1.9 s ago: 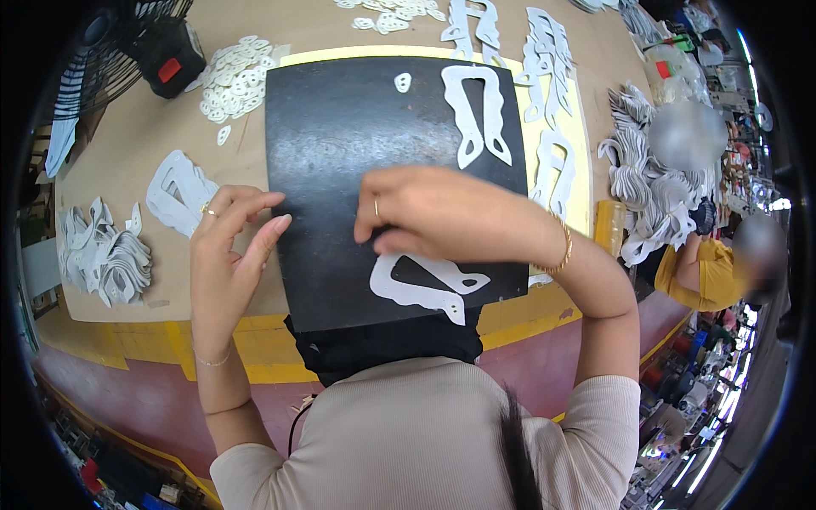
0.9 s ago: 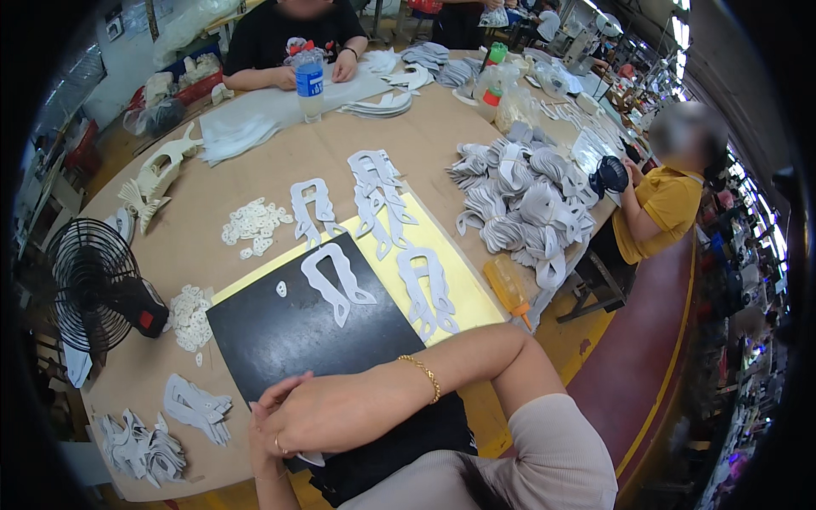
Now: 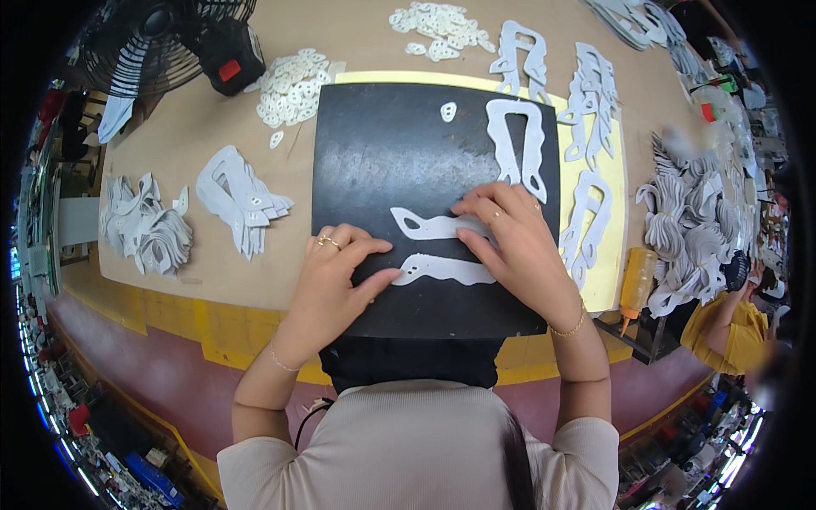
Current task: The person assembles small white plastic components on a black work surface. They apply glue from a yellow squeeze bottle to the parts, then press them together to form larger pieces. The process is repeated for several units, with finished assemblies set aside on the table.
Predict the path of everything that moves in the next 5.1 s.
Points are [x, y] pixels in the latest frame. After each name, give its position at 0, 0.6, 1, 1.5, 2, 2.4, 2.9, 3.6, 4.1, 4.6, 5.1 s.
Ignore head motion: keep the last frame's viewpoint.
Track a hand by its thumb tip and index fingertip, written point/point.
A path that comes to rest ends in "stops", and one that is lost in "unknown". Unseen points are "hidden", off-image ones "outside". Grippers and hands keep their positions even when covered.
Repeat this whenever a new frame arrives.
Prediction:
grey U-shaped eyestay piece: [453, 251] [439, 252] [434, 255] [417, 272] [436, 266] [432, 270] [446, 257] [435, 267] stops
small white two-hole tab: hidden hidden hidden [419, 72] [406, 91] [407, 100] stops
left hand: [393, 274]/[385, 248] [385, 201]/[379, 178] [411, 57]/[410, 45] [415, 78]/[405, 76] [414, 74]/[400, 74] [405, 103]/[397, 101] [387, 105]/[386, 90] [439, 131]/[436, 105] [431, 123]/[428, 96] [417, 110]/[442, 100] [434, 127]/[433, 109]
right hand: [464, 238]/[463, 215] [438, 243]/[436, 221] [434, 245]/[428, 227] [430, 268]/[424, 261] [436, 243]/[431, 239] [438, 260]/[433, 256] [445, 241]/[438, 232] [437, 250]/[430, 245] stops

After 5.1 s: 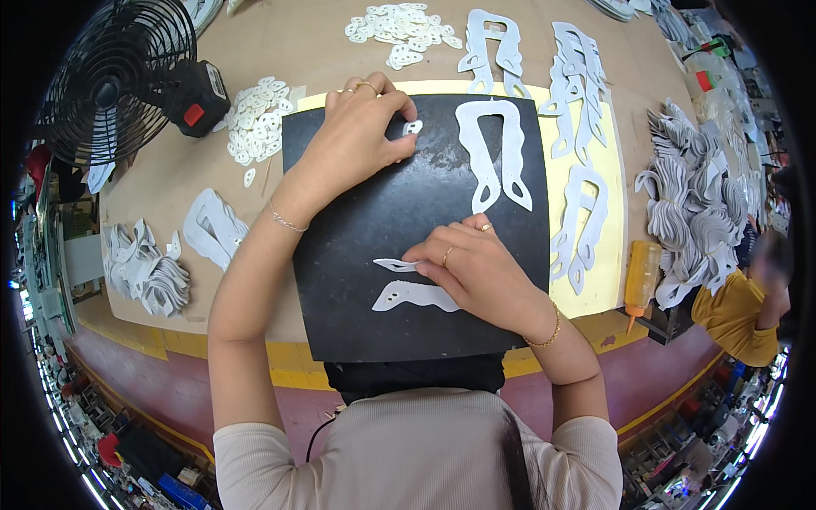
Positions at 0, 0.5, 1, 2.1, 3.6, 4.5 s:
grey U-shaped eyestay piece: [423, 291] [424, 289] [432, 279] [434, 278] [443, 276] [454, 270]
small white two-hole tab: [413, 127] [397, 152] stops
small white two-hole tab: hidden hidden hidden hidden [390, 213] [411, 234]
left hand: [406, 139]/[403, 120] [378, 149]/[396, 128] [364, 163]/[383, 144] [347, 130]/[354, 106] [375, 211]/[392, 200] [402, 248]/[404, 229]
right hand: [420, 269]/[413, 261] [422, 268]/[415, 262] [425, 264]/[418, 251] [428, 260]/[420, 245] [432, 254]/[427, 240] [450, 233]/[441, 220]

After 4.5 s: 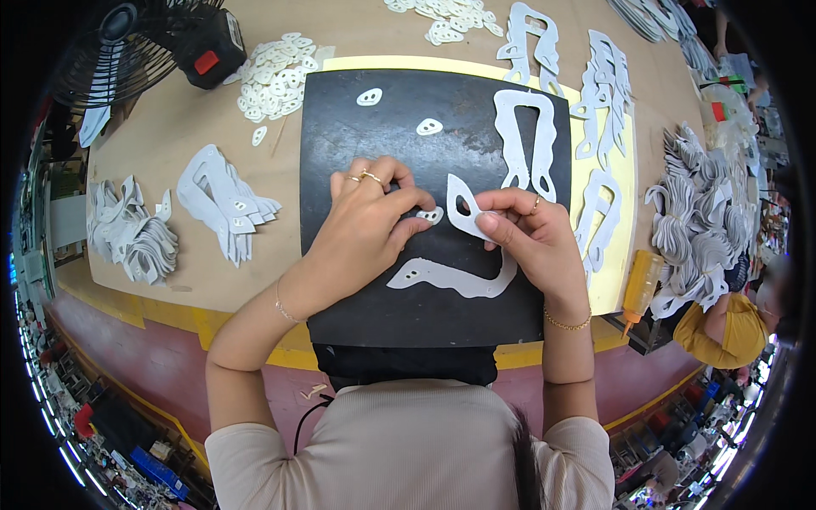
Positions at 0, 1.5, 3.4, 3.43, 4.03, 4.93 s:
grey U-shaped eyestay piece: [474, 258] [454, 245] [456, 251] [456, 249] [456, 250] [449, 257]
small white two-hole tab: [430, 215] [432, 229] [433, 234] [433, 233] [433, 231] [435, 212]
left hand: [418, 229]/[424, 209] [411, 236]/[405, 229] [412, 240]/[405, 232] [412, 239]/[405, 231] [411, 252]/[415, 242] [425, 221]/[435, 213]
right hand: [476, 219]/[465, 204] [452, 237]/[452, 216] unknown

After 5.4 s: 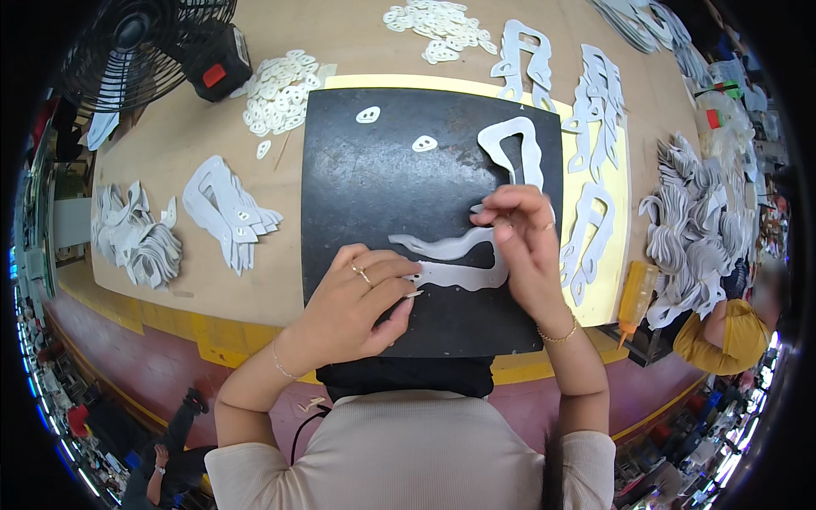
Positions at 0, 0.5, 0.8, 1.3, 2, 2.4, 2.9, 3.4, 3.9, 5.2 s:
small white two-hole tab: [413, 293] [443, 253] [442, 156] [511, 113] [501, 96] [367, 138] [369, 171] [371, 168] [372, 164] [381, 176]
yellow squeeze glue bottle: [636, 296] [636, 296] [636, 296] [636, 296] [636, 296] [634, 287] [638, 284] [638, 283] [645, 266] [704, 295]
left hand: [405, 304]/[410, 294] [434, 264]/[437, 250] [440, 156]/[443, 157] [514, 113]/[502, 111] [499, 98]/[484, 95] [360, 137]/[364, 118] [366, 173]/[367, 162] [360, 171]/[367, 154] [359, 165]/[368, 151] [362, 176]/[373, 161]
right hand: [494, 226]/[491, 198] [539, 174]/[529, 149] [527, 174]/[511, 188] [436, 245]/[470, 249] [491, 289]/[503, 290] [631, 289]/[647, 283] [629, 278]/[656, 270] [624, 276]/[653, 275] [631, 236]/[653, 225] [718, 308]/[706, 269]

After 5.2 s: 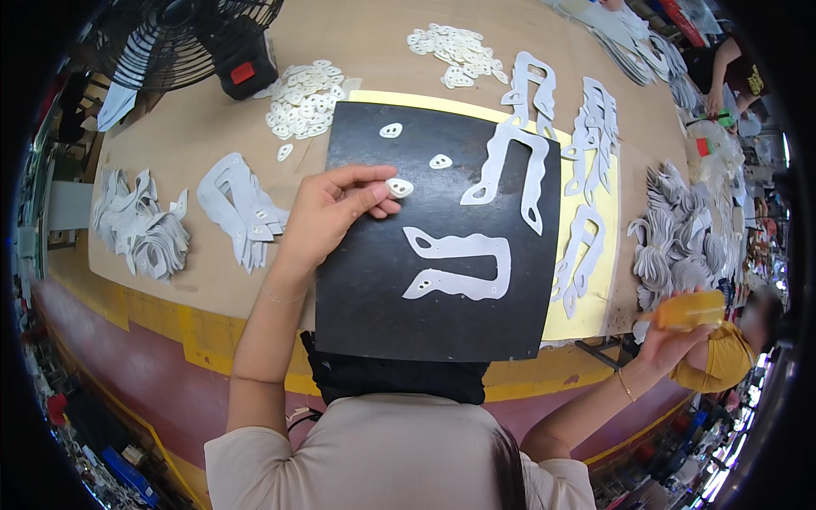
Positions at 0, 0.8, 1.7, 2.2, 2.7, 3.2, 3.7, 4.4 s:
small white two-hole tab: [399, 187] [464, 276] [460, 281] [463, 289] [458, 272] [459, 266] stops
yellow squeeze glue bottle: [689, 310] [620, 234] [628, 289] [649, 280] [673, 271] [648, 295] [631, 298] [651, 290]
left hand: [383, 186]/[392, 173] [445, 275]/[449, 231] [442, 280]/[436, 214] [445, 290]/[438, 215] [432, 278]/[444, 249] [438, 283]/[442, 258] stops
right hand: [702, 321]/[690, 287] [661, 289]/[564, 167] [582, 349]/[567, 203] [618, 342]/[566, 184] [680, 329]/[635, 180] [620, 337]/[604, 218] [627, 331]/[580, 229] [592, 336]/[599, 207]

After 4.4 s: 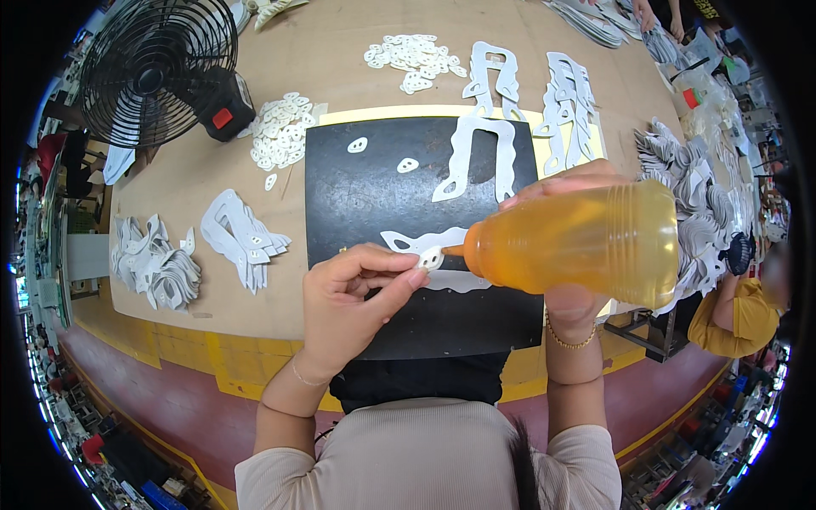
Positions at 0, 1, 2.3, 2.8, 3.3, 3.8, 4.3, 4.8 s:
small white two-hole tab: [430, 259] [422, 248] [422, 256] [423, 259] [426, 259] [418, 251] [421, 253] [414, 247]
yellow squeeze glue bottle: [570, 242] [586, 235] [559, 201] [521, 199] [531, 195] [572, 185] [530, 203] [567, 208]
left hand: [413, 280]/[414, 258] [407, 265]/[405, 221] [416, 260]/[421, 239] [414, 259]/[421, 247] [418, 257]/[424, 246] [411, 249]/[416, 237] [411, 252]/[419, 238] [405, 245]/[410, 225]
right hand: [536, 308]/[546, 174] [646, 260]/[546, 190] [560, 265]/[534, 139] [439, 312]/[468, 155] [451, 285]/[484, 155] [548, 231]/[536, 126] [442, 296]/[475, 160] [543, 247]/[549, 149]

